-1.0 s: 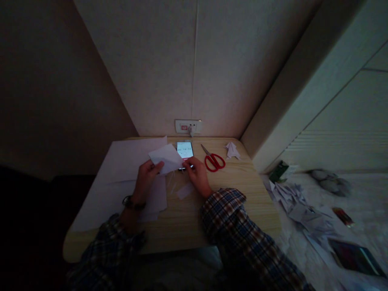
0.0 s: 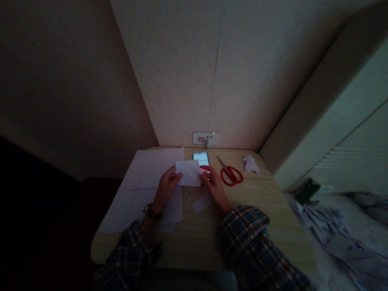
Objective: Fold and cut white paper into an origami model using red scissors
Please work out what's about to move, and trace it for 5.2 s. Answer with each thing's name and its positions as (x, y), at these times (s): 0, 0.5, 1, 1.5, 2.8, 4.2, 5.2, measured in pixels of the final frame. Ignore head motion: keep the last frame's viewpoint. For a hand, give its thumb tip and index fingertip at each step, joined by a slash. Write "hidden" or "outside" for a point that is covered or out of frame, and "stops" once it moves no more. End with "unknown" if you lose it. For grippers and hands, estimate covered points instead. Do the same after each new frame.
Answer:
small folded white origami paper: (189, 173) (187, 171) (191, 170) (196, 170) (198, 120) (186, 140) (180, 152)
left hand: (185, 173)/(184, 170) (179, 169)/(182, 168) (181, 172)/(183, 164) (187, 176)/(185, 166) (185, 128)/(185, 121) (179, 123)/(184, 126) (181, 128)/(186, 131)
right hand: (200, 175)/(199, 169) (194, 184)/(189, 171) (194, 184)/(191, 168) (204, 174)/(197, 170) (199, 125)/(205, 133) (197, 135)/(195, 131) (194, 140)/(194, 143)

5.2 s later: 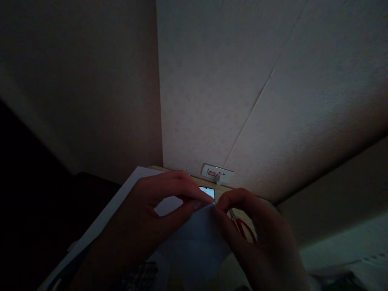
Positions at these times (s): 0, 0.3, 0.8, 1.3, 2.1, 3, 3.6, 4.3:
small folded white origami paper: (195, 239) (196, 233) (198, 231) (205, 237) hidden hidden hidden hidden
left hand: (205, 198)/(213, 205) (208, 200)/(215, 202) (204, 198)/(213, 190) (205, 215)/(208, 178) unknown
right hand: (217, 210)/(216, 215) (220, 209)/(218, 213) (216, 208)/(215, 204) (236, 208)/(241, 228) unknown

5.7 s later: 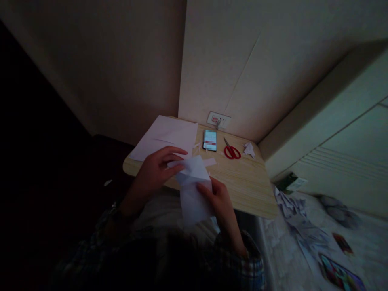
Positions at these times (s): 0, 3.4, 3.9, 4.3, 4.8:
small folded white origami paper: (194, 189) (247, 141) stops
large creased white paper sheet: (173, 131) (173, 131) (173, 131) (177, 128) (188, 129)
left hand: (187, 166)/(186, 155) (200, 138)/(205, 128) (166, 134)/(168, 125) (172, 130)/(171, 131) (172, 126)/(172, 129)

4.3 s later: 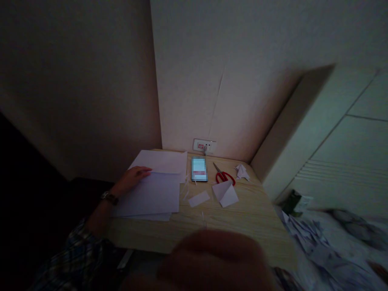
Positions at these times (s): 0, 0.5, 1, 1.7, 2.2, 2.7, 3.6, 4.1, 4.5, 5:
large creased white paper sheet: (161, 163) (173, 162) (173, 172) (177, 184) (176, 187) (173, 191) (177, 208) (188, 198) (181, 220) (178, 229)
left hand: (151, 173)/(152, 172) (147, 171)/(148, 174) (157, 176)/(158, 174) (160, 182)/(160, 183) (157, 180)/(159, 180) (150, 184)/(156, 176) (180, 200)/(187, 190) (189, 189)/(188, 178) (187, 186)/(189, 185) (185, 192)/(186, 190)

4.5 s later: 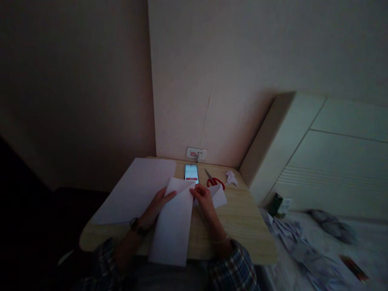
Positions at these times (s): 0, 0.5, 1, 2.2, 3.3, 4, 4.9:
large creased white paper sheet: (173, 220) (172, 224) (171, 225) (170, 226) (167, 231) (170, 230) (171, 231)
left hand: (179, 192)/(181, 191) (177, 197)/(178, 195) (176, 197)/(175, 192) (174, 197)/(173, 193) (166, 191)/(165, 194) (165, 190)/(166, 191) (166, 190)/(169, 189)
right hand: (190, 189)/(193, 193) (187, 192)/(185, 194) (189, 191)/(191, 198) (191, 191)/(193, 200) (187, 193)/(189, 203) stops

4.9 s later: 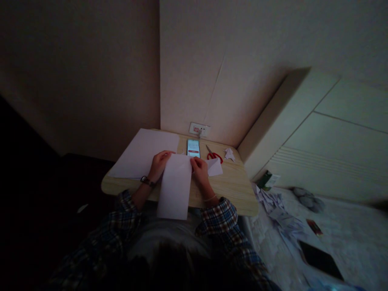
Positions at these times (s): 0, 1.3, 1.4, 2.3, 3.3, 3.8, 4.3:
large creased white paper sheet: (176, 185) (175, 181) (174, 181) (173, 179) (183, 168) (187, 165) (176, 164)
left hand: (173, 153)/(175, 154) (173, 156)/(173, 159) (173, 156)/(173, 158) (172, 156)/(171, 157) (170, 152)/(169, 148) (183, 159)/(184, 150) (180, 157)/(183, 156)

